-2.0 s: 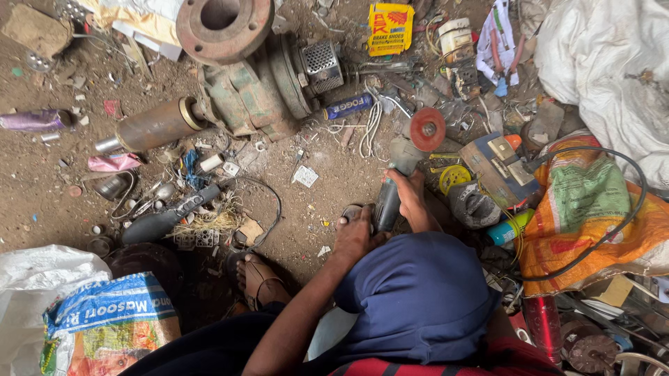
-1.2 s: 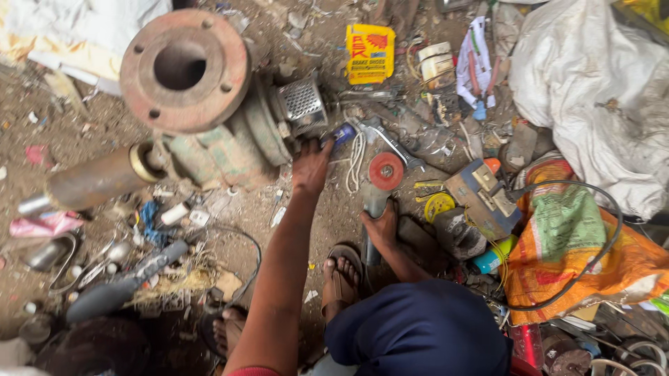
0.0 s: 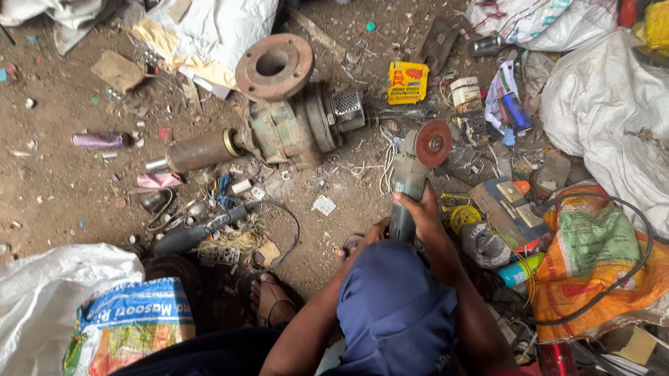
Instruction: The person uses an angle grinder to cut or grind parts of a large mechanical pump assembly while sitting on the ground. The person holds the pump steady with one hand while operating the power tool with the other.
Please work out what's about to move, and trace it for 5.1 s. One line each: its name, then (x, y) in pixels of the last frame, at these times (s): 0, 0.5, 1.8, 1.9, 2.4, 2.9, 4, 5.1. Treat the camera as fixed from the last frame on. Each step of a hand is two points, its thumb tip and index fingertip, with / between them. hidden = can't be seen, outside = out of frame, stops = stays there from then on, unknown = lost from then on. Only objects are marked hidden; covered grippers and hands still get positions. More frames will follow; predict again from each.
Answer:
angle grinder with red disc: (412, 175) (417, 176) (384, 165) (383, 164) (384, 164) (386, 172) (382, 171) (438, 253)
rusty green pump assembly with flange and shaft: (282, 125) (282, 125) (286, 137) (287, 136) (295, 140) (294, 143) (295, 143) (289, 176)
left hand: (403, 248)/(398, 224) (397, 252)/(394, 222) (300, 68)/(271, 48) (301, 67)/(271, 44) (310, 79)/(277, 54) (311, 80)/(276, 55) (310, 82)/(278, 57) (319, 171)/(296, 147)
right hand: (397, 196)/(406, 178) (405, 190)/(399, 180) (378, 189)/(389, 155) (376, 186)/(392, 150) (377, 186)/(388, 150) (379, 194)/(392, 157) (375, 191)/(387, 158) (426, 273)/(437, 254)

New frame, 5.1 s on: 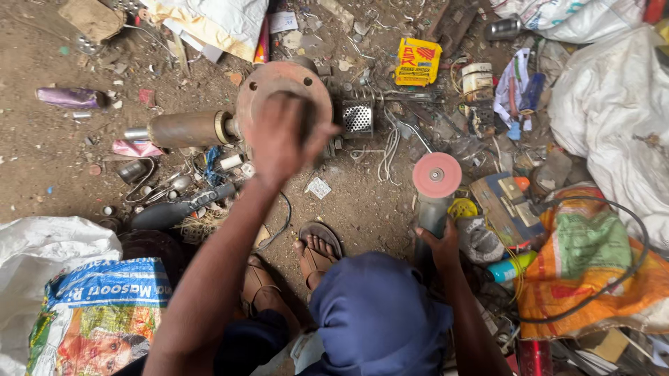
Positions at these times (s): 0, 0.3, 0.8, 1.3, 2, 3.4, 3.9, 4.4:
angle grinder with red disc: (433, 211) (433, 213) (450, 194) (424, 189) (386, 211) (383, 217) stops
rusty green pump assembly with flange and shaft: (286, 120) (285, 114) (276, 122) (276, 122) (276, 122) (272, 122) (272, 95) (278, 105)
left hand: (323, 117)/(299, 87) (344, 115)/(302, 68) (388, 257)/(406, 234) (382, 250)/(406, 251) (307, 151)/(296, 132) (322, 140)/(291, 81) (315, 121)/(295, 55) (316, 114)/(303, 65)
right hand: (419, 229)/(431, 211) (418, 227)/(423, 216) (432, 208)/(425, 199) (413, 204)/(402, 198) (371, 219)/(386, 212) (382, 105)/(378, 110) (363, 90)/(344, 88) (388, 124)/(373, 116)

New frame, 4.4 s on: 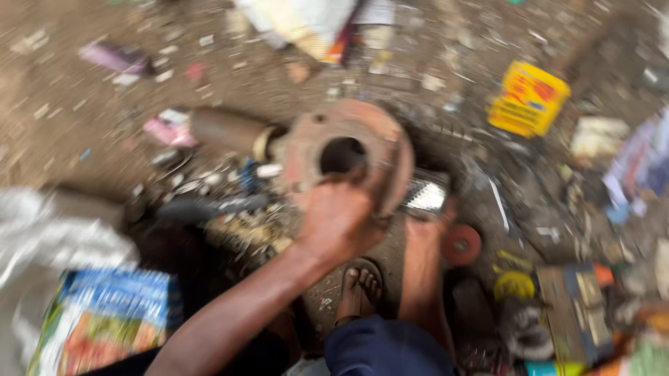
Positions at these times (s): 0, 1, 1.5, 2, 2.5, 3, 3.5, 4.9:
angle grinder with red disc: (456, 251) (456, 251) (456, 251) (456, 251) (456, 251) (456, 251) (415, 359) outside
rusty green pump assembly with flange and shaft: (340, 162) (354, 177) (355, 174) (350, 181) (337, 166) (347, 166) stops
right hand: (459, 196)/(444, 180) (465, 172)/(452, 153) (463, 168)/(452, 156) (455, 174)/(446, 157) (448, 172)/(438, 154) (450, 274)/(457, 260) (439, 294)/(438, 278) (485, 342)/(486, 310)

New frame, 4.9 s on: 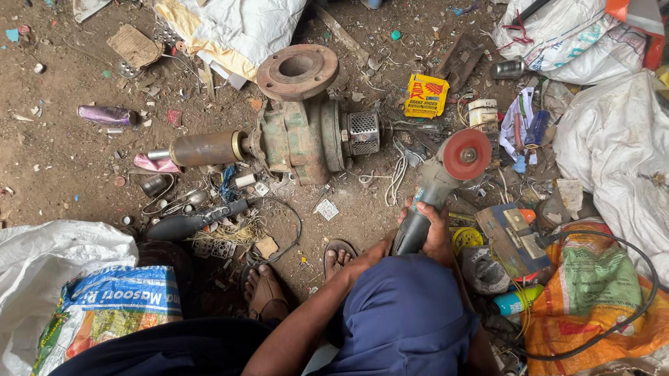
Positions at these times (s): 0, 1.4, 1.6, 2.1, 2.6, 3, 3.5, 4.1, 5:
angle grinder with red disc: (433, 193) (425, 189) (423, 184) (420, 183) (417, 172) (400, 161) (398, 171) (382, 166) (382, 167)
rusty green pump assembly with flange and shaft: (297, 134) (297, 134) (297, 134) (297, 134) (297, 134) (294, 117) (287, 112) (297, 122) (301, 127)
left hand: (401, 258)/(398, 229) (404, 261)/(399, 231) (407, 257)/(402, 229) (406, 257)/(401, 226) (212, 161)/(217, 166) (181, 127)/(203, 138) (208, 121)/(191, 130) (312, 79)/(289, 43) (315, 103)/(309, 76)
right hand: (422, 205)/(418, 190) (410, 204)/(409, 194) (409, 201)/(409, 192) (408, 198)/(410, 188) (408, 183)/(409, 172) (395, 179)/(394, 168) (389, 186)/(398, 172) (376, 183)/(393, 159) (375, 184)/(382, 166)

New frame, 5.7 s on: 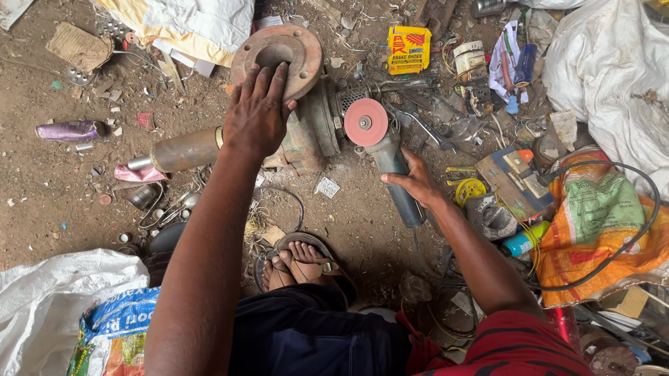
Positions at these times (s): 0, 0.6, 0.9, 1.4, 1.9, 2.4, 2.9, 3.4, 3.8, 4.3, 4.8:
angle grinder with red disc: (388, 159) (385, 156) (385, 157) (386, 156) (384, 156) (384, 157) (392, 189) (381, 193) (384, 199) (400, 149) (388, 77)
rusty green pump assembly with flange and shaft: (293, 125) (293, 127) (292, 128) (291, 130) (293, 133) (290, 133) (287, 135) (287, 137) (281, 136) (276, 127) (278, 119)
left hand: (295, 97)/(281, 64) (294, 100)/(279, 66) (293, 100)/(278, 67) (292, 100)/(277, 66) (292, 103)/(275, 68) (290, 103)/(275, 68) (287, 99)/(272, 67) (296, 106)/(267, 69) (301, 102)/(257, 78) (307, 132)/(269, 113) (307, 131)/(272, 113)
right hand: (383, 180)/(388, 152) (381, 178)/(392, 143) (382, 178)/(391, 143) (381, 176)/(390, 145) (379, 176)/(394, 142) (378, 178)/(391, 146) (382, 210)/(395, 185) (376, 211)/(381, 194) (379, 216)/(382, 193) (395, 171)/(397, 150) (399, 110)/(399, 66)

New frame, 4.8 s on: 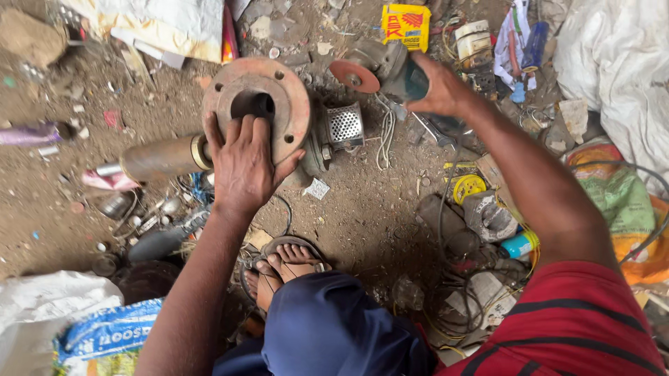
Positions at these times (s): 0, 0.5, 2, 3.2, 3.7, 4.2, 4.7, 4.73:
angle grinder with red disc: (393, 71) (386, 72) (410, 139) (387, 71) (382, 69) stops
rusty green pump assembly with flange and shaft: (268, 131) (261, 129) (252, 140) (272, 142) (269, 135) (265, 135) (261, 131) (261, 131)
left hand: (303, 152)/(260, 129) (303, 151)/(259, 126) (301, 153)/(261, 123) (305, 173)/(263, 149) (305, 170)/(265, 144) stops
right hand: (405, 110)/(407, 57) (409, 102)/(394, 50) (422, 174)/(411, 121) (418, 97)/(393, 49) (413, 92)/(385, 48) (407, 94)/(383, 44) stops

